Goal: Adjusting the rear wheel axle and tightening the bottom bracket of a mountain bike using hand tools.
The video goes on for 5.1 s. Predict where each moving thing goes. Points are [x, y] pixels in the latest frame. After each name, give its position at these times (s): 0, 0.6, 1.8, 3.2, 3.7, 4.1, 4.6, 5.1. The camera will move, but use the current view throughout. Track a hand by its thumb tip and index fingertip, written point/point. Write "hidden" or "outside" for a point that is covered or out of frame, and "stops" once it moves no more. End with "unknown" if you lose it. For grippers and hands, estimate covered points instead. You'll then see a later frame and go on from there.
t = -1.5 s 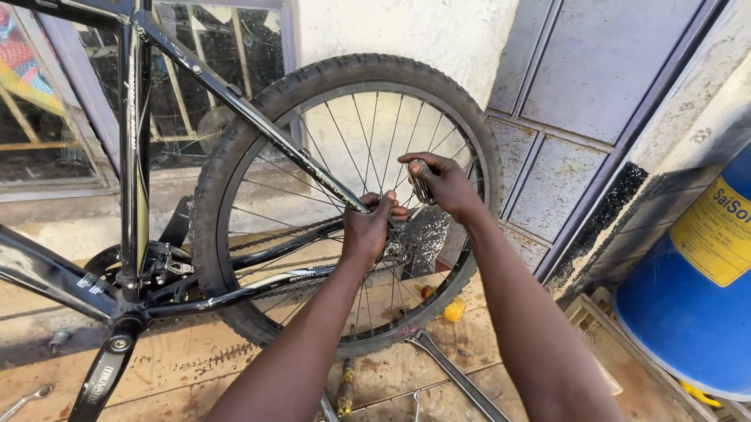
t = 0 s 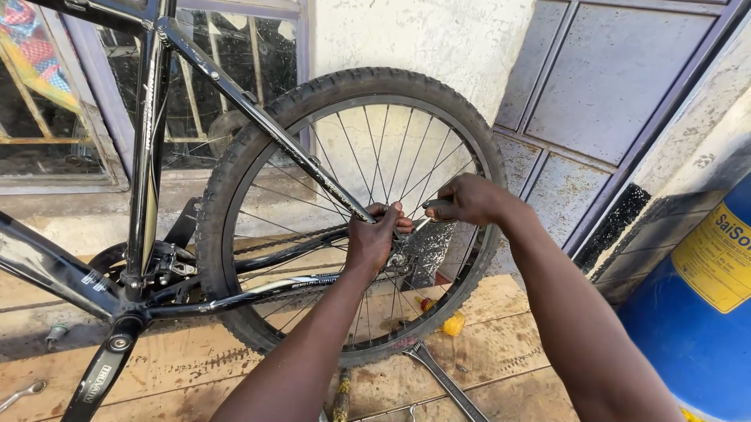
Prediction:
folding hex key multi-tool: [438, 209] [440, 206] [433, 208] [438, 217] [432, 234] [439, 238] [558, 145] [447, 206]
right hand: [426, 209]/[445, 216] [426, 174]/[445, 203] [436, 204]/[432, 200] [415, 220]/[436, 208] [426, 212]/[426, 214] [424, 211]/[425, 221] [577, 100]/[570, 112] [431, 198]/[429, 195]

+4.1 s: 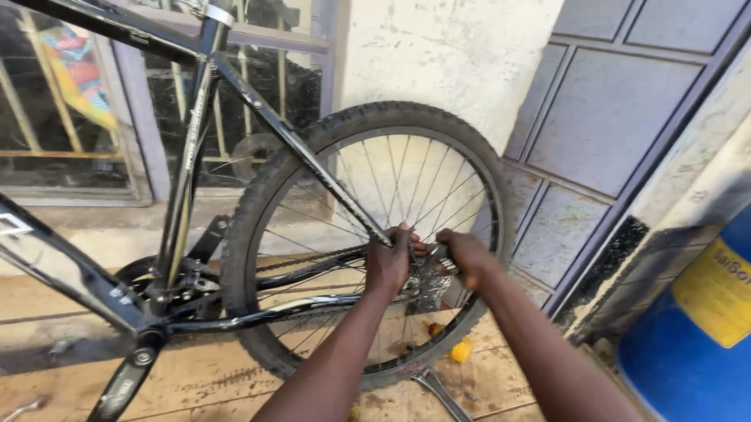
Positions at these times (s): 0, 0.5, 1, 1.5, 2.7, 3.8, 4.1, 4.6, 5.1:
folding hex key multi-tool: [445, 259] [561, 172] [453, 228] [444, 233] [445, 232] [414, 188] [413, 196] [449, 205] [449, 206]
left hand: [404, 225]/[416, 240] [401, 223]/[416, 240] [403, 223]/[416, 233] [401, 225]/[414, 232] [401, 224]/[413, 233] [404, 229]/[417, 227] stops
right hand: [430, 232]/[430, 242] [578, 131]/[571, 142] [438, 220]/[436, 218] [424, 220]/[424, 221] [410, 220]/[417, 224] [402, 196]/[403, 185] [399, 182]/[399, 181] [444, 205]/[440, 172] [444, 207]/[444, 202]

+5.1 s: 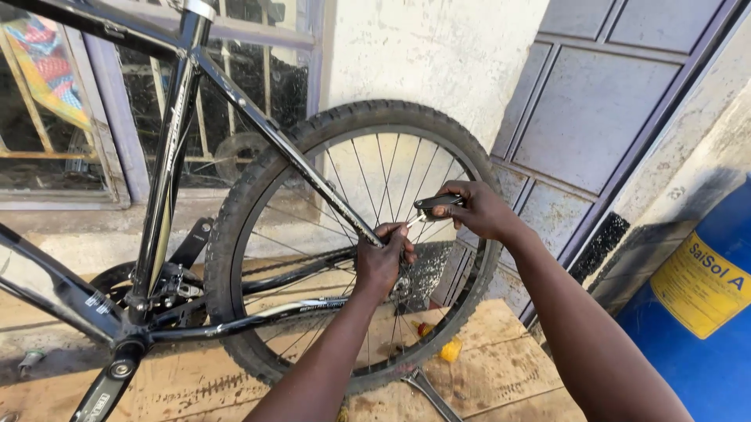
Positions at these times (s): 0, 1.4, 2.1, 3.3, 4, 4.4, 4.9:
folding hex key multi-tool: [439, 206] [425, 203] [420, 205] [441, 200] [440, 208] [440, 210] [434, 208]
right hand: [434, 207]/[434, 202] [408, 203]/[437, 207] [417, 209]/[408, 208] [464, 168]/[449, 180] [461, 186]/[444, 189] [456, 184]/[440, 187] [451, 179]/[440, 194]

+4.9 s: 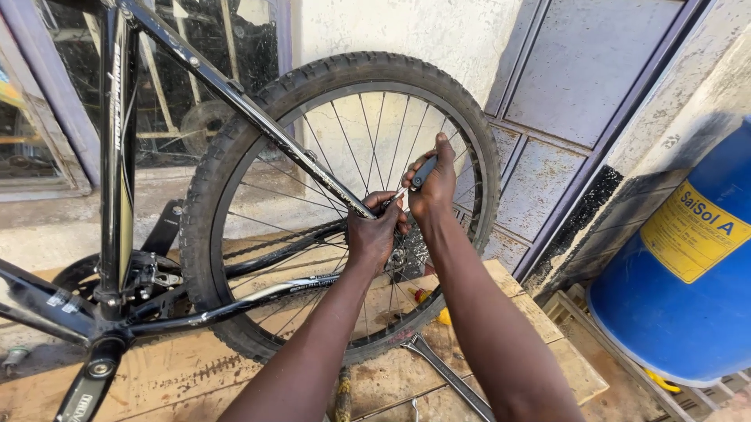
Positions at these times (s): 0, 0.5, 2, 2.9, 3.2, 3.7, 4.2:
folding hex key multi-tool: [424, 172] [377, 159] [423, 162] [421, 162] [495, 189] [453, 386] [465, 364]
left hand: [399, 200]/[401, 196] [396, 202]/[397, 198] [391, 195]/[395, 191] [393, 200]/[397, 202] [379, 189]/[399, 198] [389, 194]/[389, 199] [455, 342]/[462, 342]
right hand: [442, 139]/[430, 156] [370, 176]/[372, 154] [428, 158]/[426, 134] [426, 139]/[426, 140] [488, 173]/[493, 169] [457, 365]/[464, 371] [469, 361]/[470, 349]

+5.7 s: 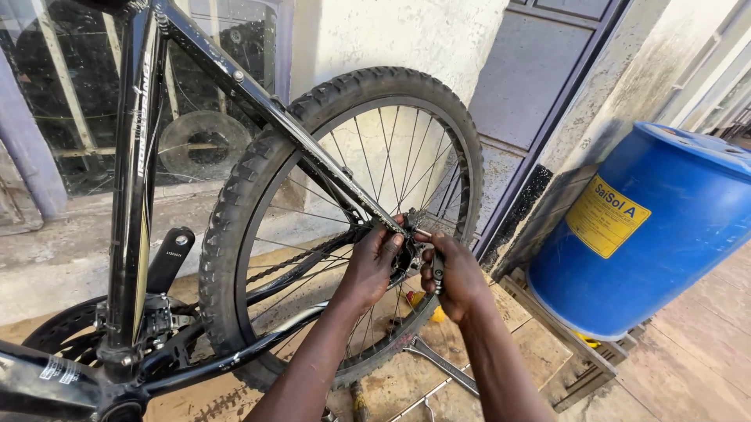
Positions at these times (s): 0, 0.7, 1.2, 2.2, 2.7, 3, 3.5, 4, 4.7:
folding hex key multi-tool: [438, 270] [430, 248] [435, 254] [432, 251] [495, 267] [463, 271] [437, 269] stops
left hand: [396, 237]/[399, 219] [402, 209]/[418, 209] [414, 238]/[421, 226] [415, 221]/[422, 220] [411, 226]/[419, 228] [410, 217]/[422, 229] [401, 219]/[418, 235] [402, 219]/[418, 226] [400, 221]/[418, 228]
right hand: [439, 235]/[420, 236] [419, 241]/[415, 244] [430, 255]/[430, 249] [422, 240]/[419, 258] [484, 256]/[484, 265] [451, 273]/[450, 269] [422, 266]/[425, 261] [426, 260]/[430, 262] [437, 252]/[437, 262]

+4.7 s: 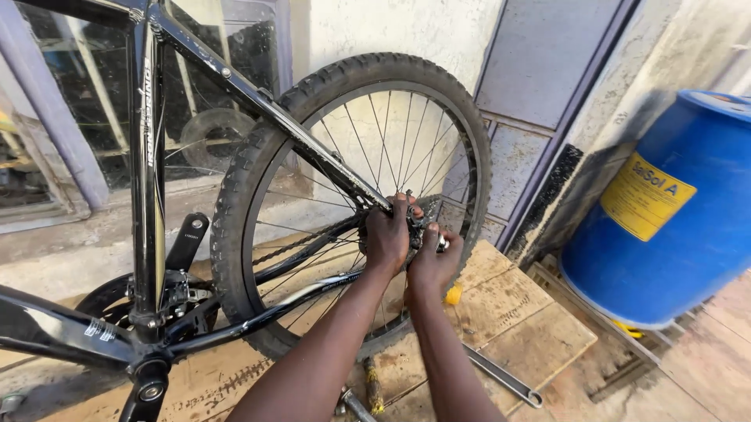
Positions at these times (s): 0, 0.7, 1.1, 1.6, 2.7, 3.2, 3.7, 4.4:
folding hex key multi-tool: [439, 241] [418, 387] [383, 355] [325, 371] [264, 317] [258, 321] [270, 413] [236, 398]
rear bicycle wheel with knobby tire: [353, 209] [353, 209] [353, 209] [370, 210] [357, 222] [338, 224] [362, 213] [379, 212]
left hand: [397, 198]/[418, 205] [414, 265]/[399, 232] [375, 340]/[383, 334] [238, 254]/[195, 225] [234, 260]/[214, 246] [227, 323]/[196, 275] [233, 362]/[231, 355] [275, 336]/[275, 324]
right hand: [438, 228]/[438, 238] [398, 380]/[417, 382] [388, 328]/[381, 328] [318, 335]/[315, 343] [243, 321]/[253, 316] [246, 317]/[243, 312] [286, 372]/[288, 371] [222, 394]/[257, 338]

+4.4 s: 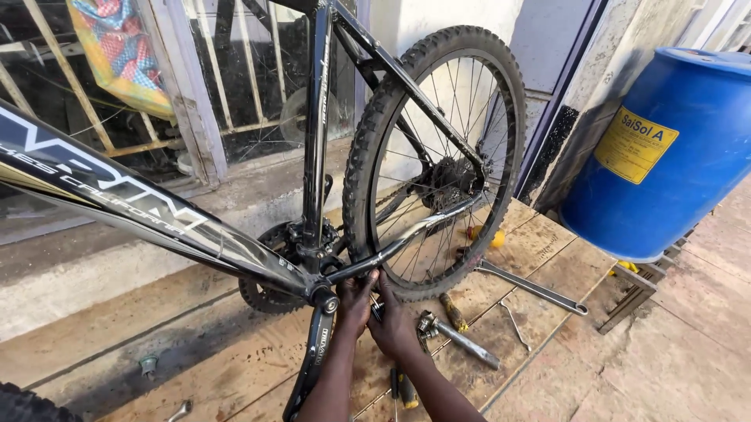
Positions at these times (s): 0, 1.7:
right hand: [364, 311]/[382, 266] [555, 360]/[562, 328]

